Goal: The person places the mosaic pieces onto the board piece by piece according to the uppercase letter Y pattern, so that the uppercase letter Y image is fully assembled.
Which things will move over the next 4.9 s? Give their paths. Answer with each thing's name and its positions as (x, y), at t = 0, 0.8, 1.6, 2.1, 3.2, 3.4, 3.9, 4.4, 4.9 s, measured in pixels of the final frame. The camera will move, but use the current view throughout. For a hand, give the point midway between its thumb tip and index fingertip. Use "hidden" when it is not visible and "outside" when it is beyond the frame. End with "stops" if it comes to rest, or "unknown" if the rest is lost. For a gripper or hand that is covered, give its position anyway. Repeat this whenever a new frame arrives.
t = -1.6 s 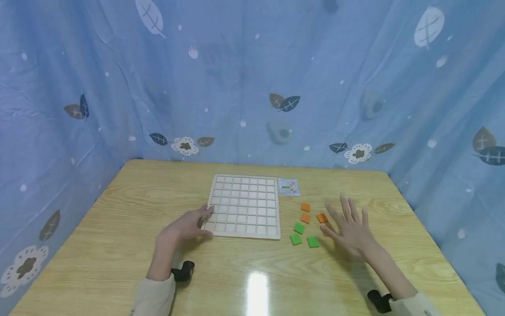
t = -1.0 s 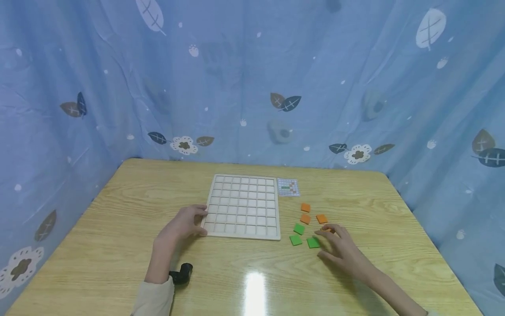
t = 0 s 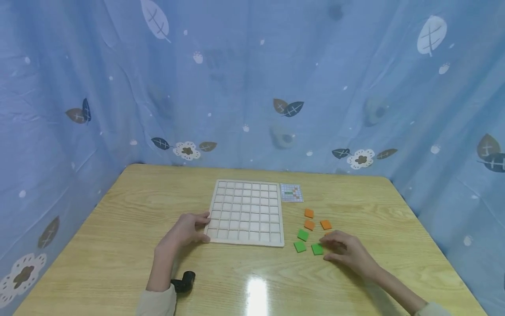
green square mosaic tile: (317, 249) (315, 248) (315, 249) (311, 238) (264, 218) (256, 218) (244, 225) stops
right hand: (324, 252) (319, 249) (315, 252) (311, 241) (263, 221) (255, 221) (244, 227) stops

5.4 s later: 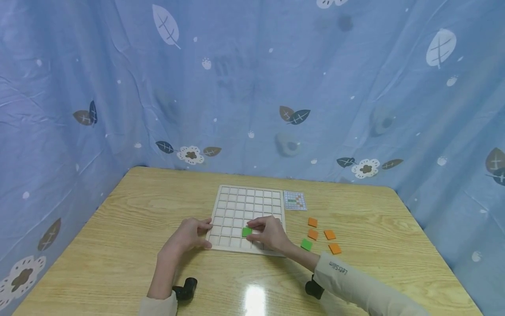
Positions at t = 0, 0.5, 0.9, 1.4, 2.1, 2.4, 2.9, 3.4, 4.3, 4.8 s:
green square mosaic tile: (303, 257) (303, 257) (303, 257) (303, 257) (302, 259) (303, 259) (289, 232) (269, 223) (249, 221) (248, 222)
right hand: (247, 233) (266, 229) (292, 236) (306, 256) (301, 262) (302, 263) (287, 236) (268, 226) (248, 222) (246, 224)

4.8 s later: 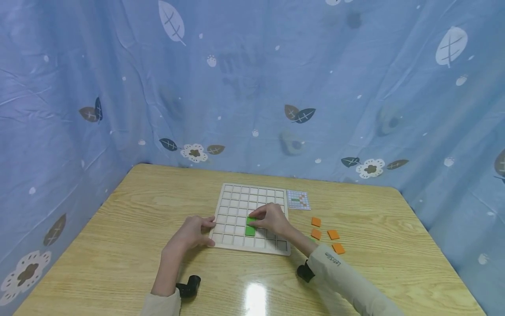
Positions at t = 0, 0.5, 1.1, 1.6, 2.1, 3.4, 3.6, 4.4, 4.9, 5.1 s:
right hand: (249, 223) (249, 223) (250, 224) (252, 223) (255, 224) (310, 221) (316, 232) (311, 247) (311, 243) (308, 239)

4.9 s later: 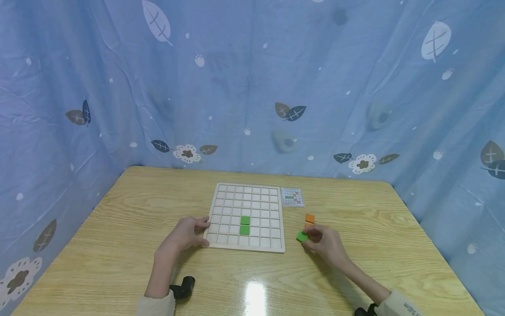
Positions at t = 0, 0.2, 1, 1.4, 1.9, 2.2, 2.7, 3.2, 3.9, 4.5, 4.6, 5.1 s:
green square mosaic tile: (302, 237) (299, 233) (265, 212) (250, 211) (247, 211) stops
right hand: (305, 240) (302, 236) (267, 215) (252, 212) (248, 212) (247, 212) (247, 211) (254, 211) (308, 220) (333, 244) stops

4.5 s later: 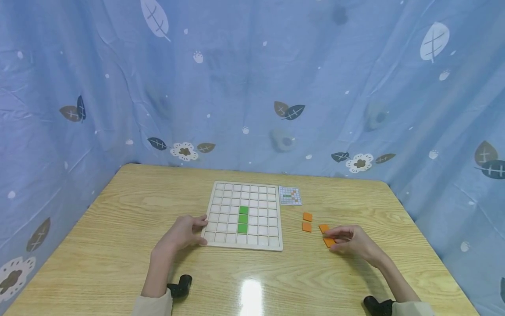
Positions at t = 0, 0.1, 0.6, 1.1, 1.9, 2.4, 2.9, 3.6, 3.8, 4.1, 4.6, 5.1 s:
orange square mosaic tile: (330, 242) (330, 242) (330, 240) (314, 227) (278, 204) (262, 200) (257, 202) stops
right hand: (331, 243) (330, 243) (330, 242) (315, 230) (278, 206) (263, 202) (257, 205) (256, 205) (256, 204) (254, 204) (254, 204) (280, 200)

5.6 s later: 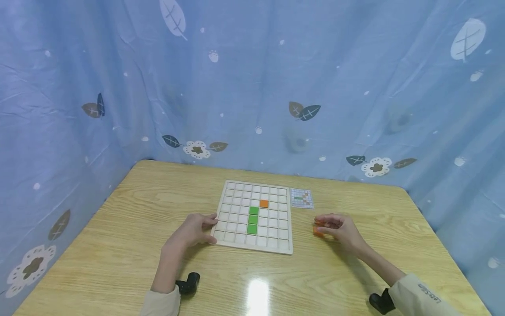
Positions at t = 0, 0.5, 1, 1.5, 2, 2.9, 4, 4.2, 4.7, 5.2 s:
orange square mosaic tile: (318, 232) (318, 231) (316, 233) (311, 220) (298, 205) (280, 196) (273, 197) stops
right hand: (318, 226) (319, 234) (317, 237) (311, 224) (298, 208) (280, 197) (275, 199) (275, 199) (275, 199) (293, 198)

